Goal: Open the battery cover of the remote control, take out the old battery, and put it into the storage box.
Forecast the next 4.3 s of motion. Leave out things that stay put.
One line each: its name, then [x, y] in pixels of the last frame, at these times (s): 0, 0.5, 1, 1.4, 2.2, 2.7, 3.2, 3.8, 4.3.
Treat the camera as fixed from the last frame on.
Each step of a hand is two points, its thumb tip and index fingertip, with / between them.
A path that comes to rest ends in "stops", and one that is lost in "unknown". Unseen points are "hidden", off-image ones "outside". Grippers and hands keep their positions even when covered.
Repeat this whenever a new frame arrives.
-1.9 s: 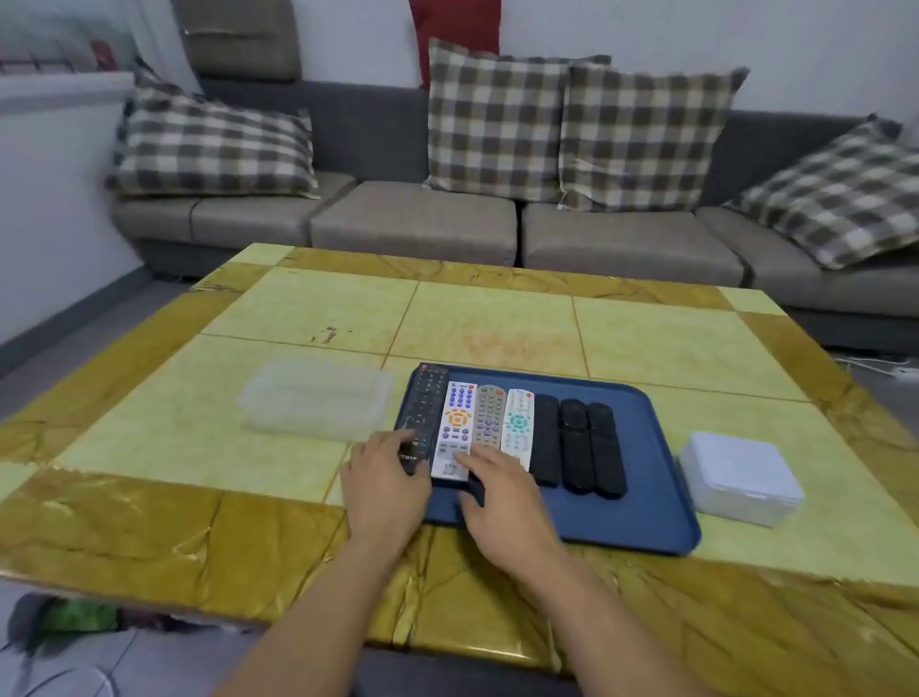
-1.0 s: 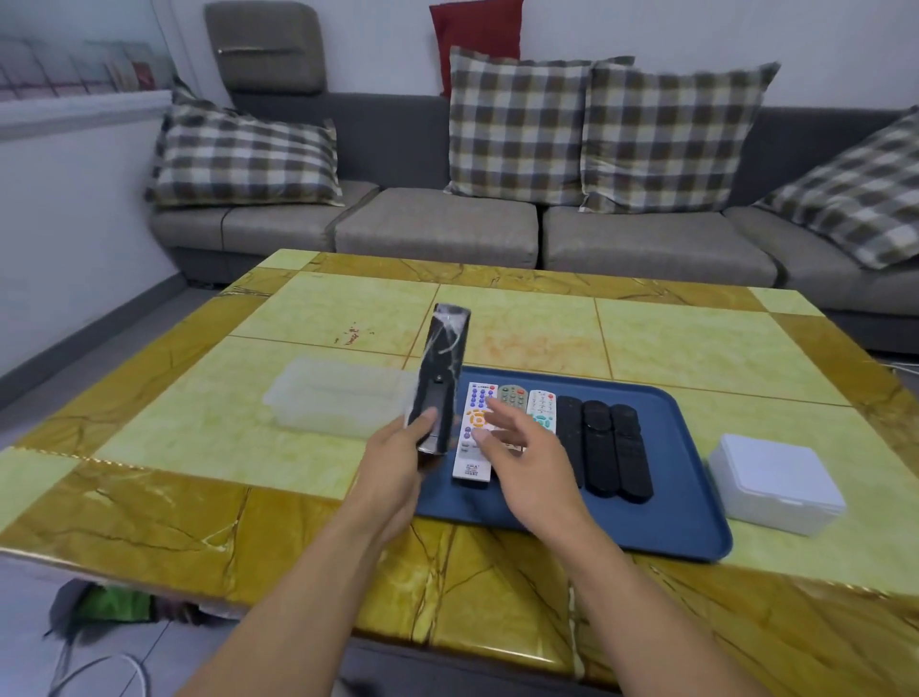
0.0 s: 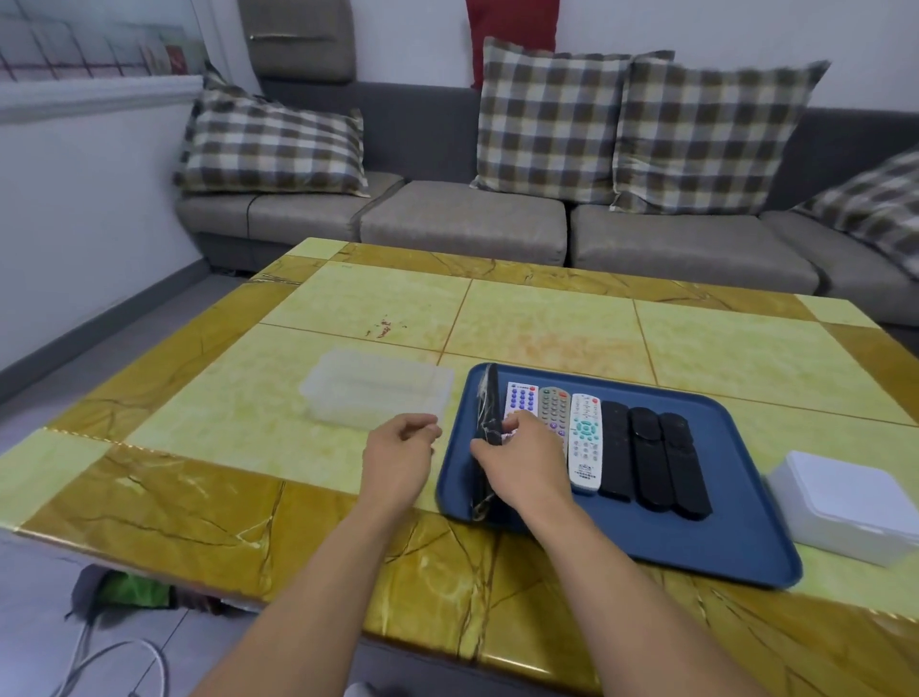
long black remote in plastic film: [485, 438] [447, 431] [417, 407] [417, 407] [417, 407] [425, 441] [440, 440] [513, 434] [598, 444]
black battery cover: hidden hidden hidden hidden hidden hidden hidden [517, 431] [532, 467]
left hand: [431, 424]/[436, 418] [383, 434]/[380, 421] [342, 437]/[323, 415] [365, 419]/[305, 396] [364, 401]/[315, 384] [352, 406]/[302, 385] [370, 427]/[348, 403] [489, 413]/[515, 408] [523, 426]/[550, 431]
right hand: [477, 440]/[495, 430] [454, 442]/[468, 418] [404, 411]/[406, 377] [409, 408]/[396, 398] [430, 384]/[426, 365] [437, 448]/[481, 423] [448, 443]/[504, 414] [530, 443]/[529, 446] [545, 445]/[540, 428]

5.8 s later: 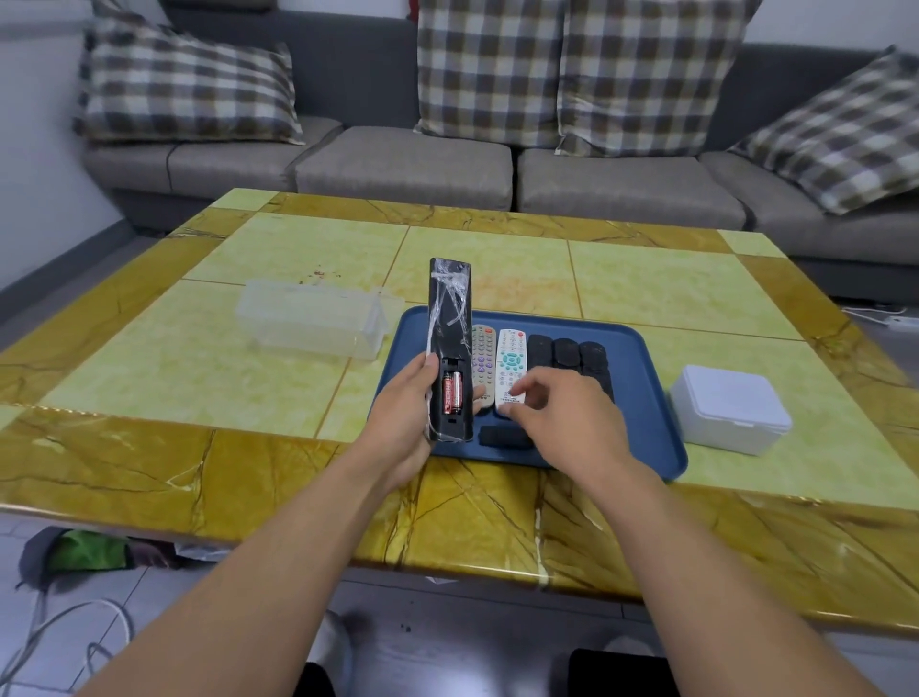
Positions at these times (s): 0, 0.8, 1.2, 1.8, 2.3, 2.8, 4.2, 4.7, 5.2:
long black remote in plastic film: [449, 349] [440, 352] [437, 352] [441, 360] [453, 373] [444, 362] [432, 377] [419, 398] [426, 388]
red and silver battery: [457, 391] [437, 400] [434, 390] [433, 398] hidden hidden hidden hidden [427, 428]
red and silver battery: [448, 392] [431, 402] hidden hidden hidden hidden hidden hidden hidden
left hand: [433, 357]/[459, 355] [419, 364]/[449, 361] [416, 364]/[447, 362] [417, 369]/[450, 370] [433, 383]/[460, 393] [431, 381]/[455, 389] [415, 386]/[447, 396] [408, 406]/[433, 410] [414, 411]/[435, 414]
right hand: [500, 401]/[511, 392] [442, 396]/[432, 379] [433, 404]/[421, 407] [432, 416]/[418, 412] [428, 433]/[422, 425] [429, 431]/[431, 427] [429, 435]/[412, 434] [410, 436]/[394, 434] [414, 416]/[405, 404]

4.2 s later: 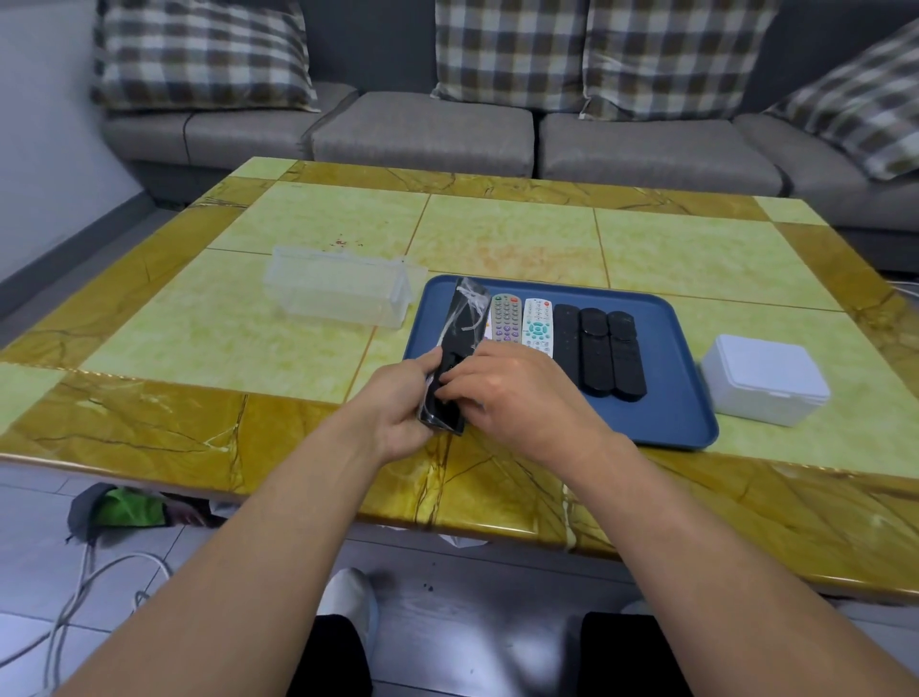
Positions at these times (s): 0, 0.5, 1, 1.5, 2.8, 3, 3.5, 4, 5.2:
long black remote in plastic film: [458, 345] [445, 366] [453, 356] [455, 322] [466, 335] [468, 338] [458, 331] [456, 318] [434, 363]
red and silver battery: hidden hidden [457, 392] hidden [488, 379] [489, 381] hidden hidden hidden
red and silver battery: hidden hidden hidden [455, 364] [463, 380] [466, 383] [464, 372] [483, 362] hidden
left hand: [443, 352]/[476, 363] [437, 372]/[462, 376] [443, 377]/[464, 380] [432, 332]/[466, 334] [447, 340]/[474, 348] [448, 342]/[475, 348] [440, 339]/[467, 340] [447, 331]/[450, 322] [407, 364]/[396, 329]
right hand: [458, 400]/[443, 399] [440, 401]/[424, 399] [444, 380]/[436, 369] [485, 340]/[461, 337] [484, 348]/[473, 363] [482, 349]/[472, 364] [459, 359]/[462, 344] [455, 365]/[467, 367] [447, 320]/[440, 341]

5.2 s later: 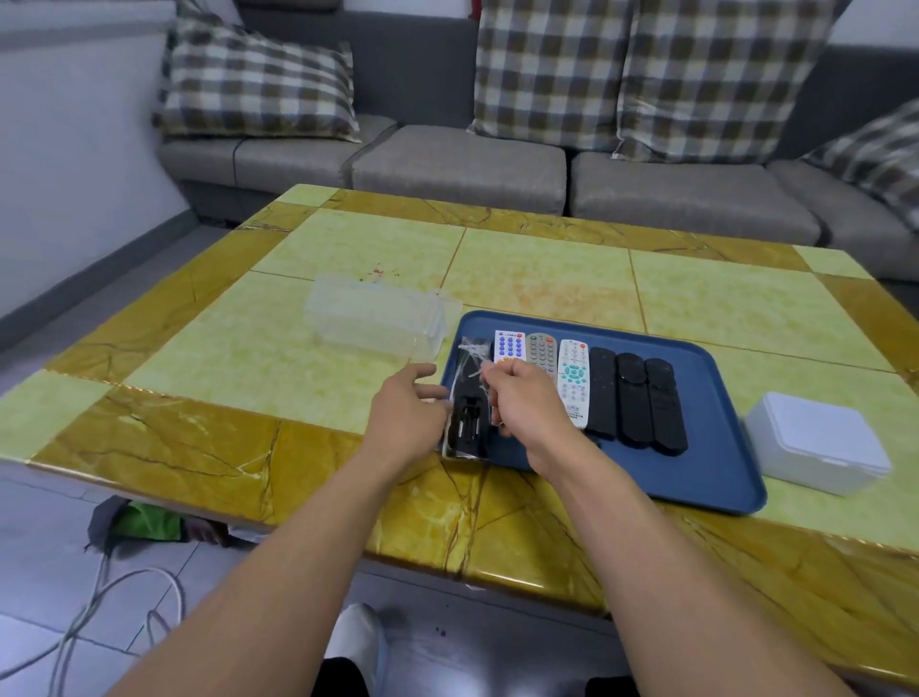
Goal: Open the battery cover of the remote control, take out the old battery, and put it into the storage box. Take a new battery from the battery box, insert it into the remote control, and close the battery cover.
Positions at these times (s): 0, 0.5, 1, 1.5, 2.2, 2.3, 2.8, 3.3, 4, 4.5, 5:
long black remote in plastic film: [468, 401] [470, 400] [470, 400] [470, 400] [470, 400] [470, 400] [470, 400] [470, 400] [470, 400] [470, 400] [475, 376]
clear plastic storage box: [375, 316] [371, 318] [370, 342] stops
white lidded battery box: [816, 444] [816, 444] [816, 444] [816, 444] [816, 444] [816, 444] [749, 432] [765, 446] [795, 444] [827, 456] [827, 456]
blue and gold battery: hidden hidden hidden hidden hidden hidden hidden hidden hidden [799, 405] [601, 440]
left hand: [442, 402]/[433, 365] [357, 344]/[327, 315] [341, 391]/[312, 342] [307, 394]/[272, 335] [561, 405]/[552, 359] [625, 426]/[612, 370] [771, 470]/[746, 384] [795, 483]/[760, 372] [786, 488]/[753, 363] [724, 414]/[682, 345] [491, 413]/[453, 365]
right hand: [486, 360]/[478, 381] [401, 310]/[421, 297] [365, 337]/[388, 346] [340, 345]/[329, 352] [659, 368]/[656, 322] [745, 404]/[759, 348] [815, 467]/[815, 433] [834, 435]/[831, 427] [770, 446]/[813, 443] [818, 423]/[834, 429] [595, 426]/[586, 425]

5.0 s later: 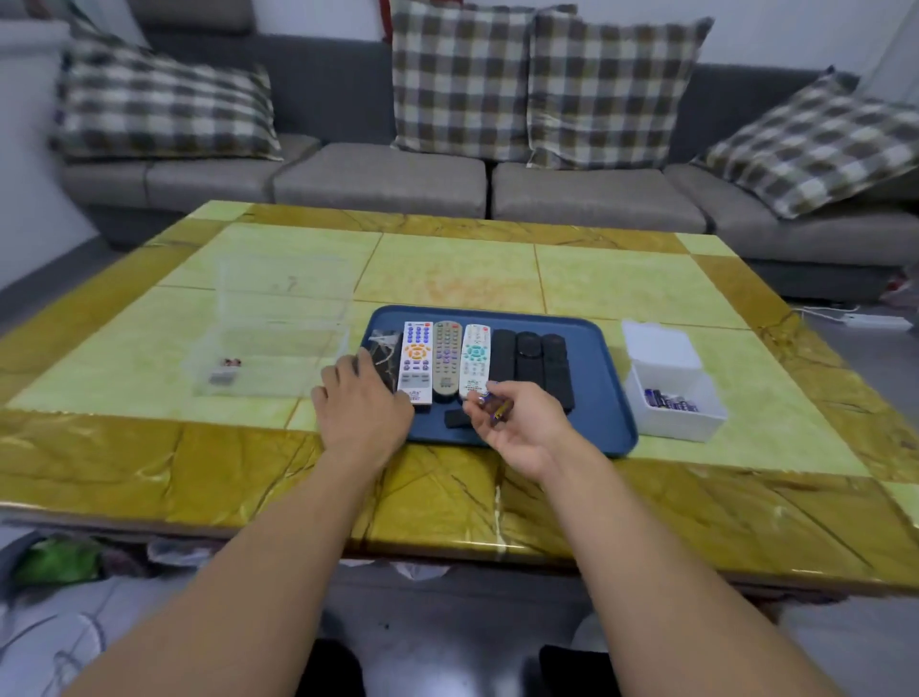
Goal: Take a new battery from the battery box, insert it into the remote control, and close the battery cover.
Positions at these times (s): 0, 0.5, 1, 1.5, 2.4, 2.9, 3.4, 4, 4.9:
long black remote in plastic film: [379, 362] [377, 361] [395, 326] [433, 344] [472, 348] [445, 349] [459, 360] [447, 349] [392, 341]
blue and gold battery: [490, 404] [432, 390] [461, 350] [436, 371] [457, 393] [442, 390] [450, 394] [437, 390] [397, 376]
blue and gold battery: [501, 411] [509, 392] [519, 368] [498, 378] [508, 384] [513, 387] [478, 372] [446, 390] [406, 374]
left hand: [396, 394]/[357, 354] [400, 401]/[352, 377] [406, 392]/[389, 363] [406, 352]/[454, 349] [440, 357]/[472, 351] [415, 347]/[455, 360] [427, 348]/[469, 364] [421, 352]/[456, 355] [403, 371]/[397, 340]
right hand: [484, 392]/[476, 392] [438, 378]/[438, 384] [464, 340]/[477, 334] [435, 378]/[448, 372] [445, 415]/[492, 406] [475, 386]/[483, 379] [469, 377]/[473, 363] [452, 374]/[448, 358] [502, 379]/[485, 369]

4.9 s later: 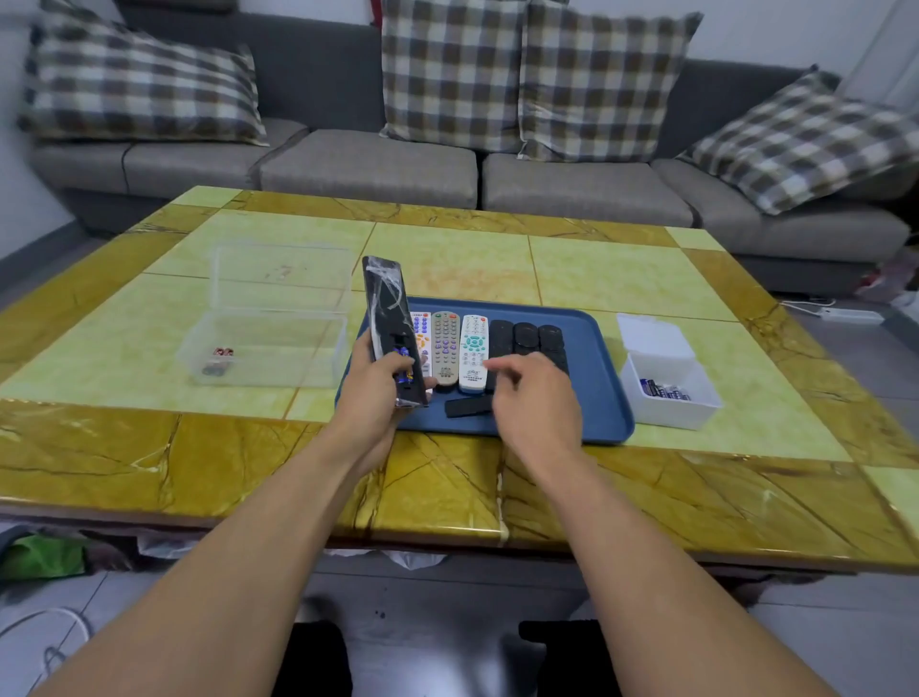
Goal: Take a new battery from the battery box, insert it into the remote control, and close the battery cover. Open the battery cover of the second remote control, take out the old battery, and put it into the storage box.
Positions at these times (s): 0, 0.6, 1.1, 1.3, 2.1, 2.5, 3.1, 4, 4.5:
long black remote in plastic film: [393, 331] [390, 330] [417, 340] [434, 346] [453, 348] [425, 345] [385, 330] [380, 339] [380, 339]
black battery cover: [468, 407] [459, 399] [449, 349] [463, 374] [445, 388] [423, 386] hidden hidden hidden
blue and gold battery: [399, 365] [401, 366] [410, 375] [421, 381] hidden hidden hidden hidden hidden
blue and gold battery: [408, 364] [409, 364] [420, 376] [432, 382] hidden hidden hidden hidden hidden
white remote with blue and orange buttons: [422, 343] [422, 343] [422, 343] [422, 343] [422, 343] [422, 343] [422, 343] [395, 352] [391, 361]
left hand: [405, 361]/[399, 329] [406, 366]/[397, 333] [398, 334]/[430, 345] [406, 336]/[441, 352] [415, 338]/[457, 350] [405, 343]/[439, 348] [386, 367]/[375, 333] [368, 380]/[379, 341] [375, 356]/[385, 353]
right hand: [504, 369]/[486, 358] [478, 399]/[474, 394] [475, 347]/[465, 333] [467, 360]/[477, 344] [447, 369]/[454, 339] [438, 372]/[426, 340] [444, 393]/[431, 359] [398, 394]/[420, 382] [401, 383]/[429, 389]

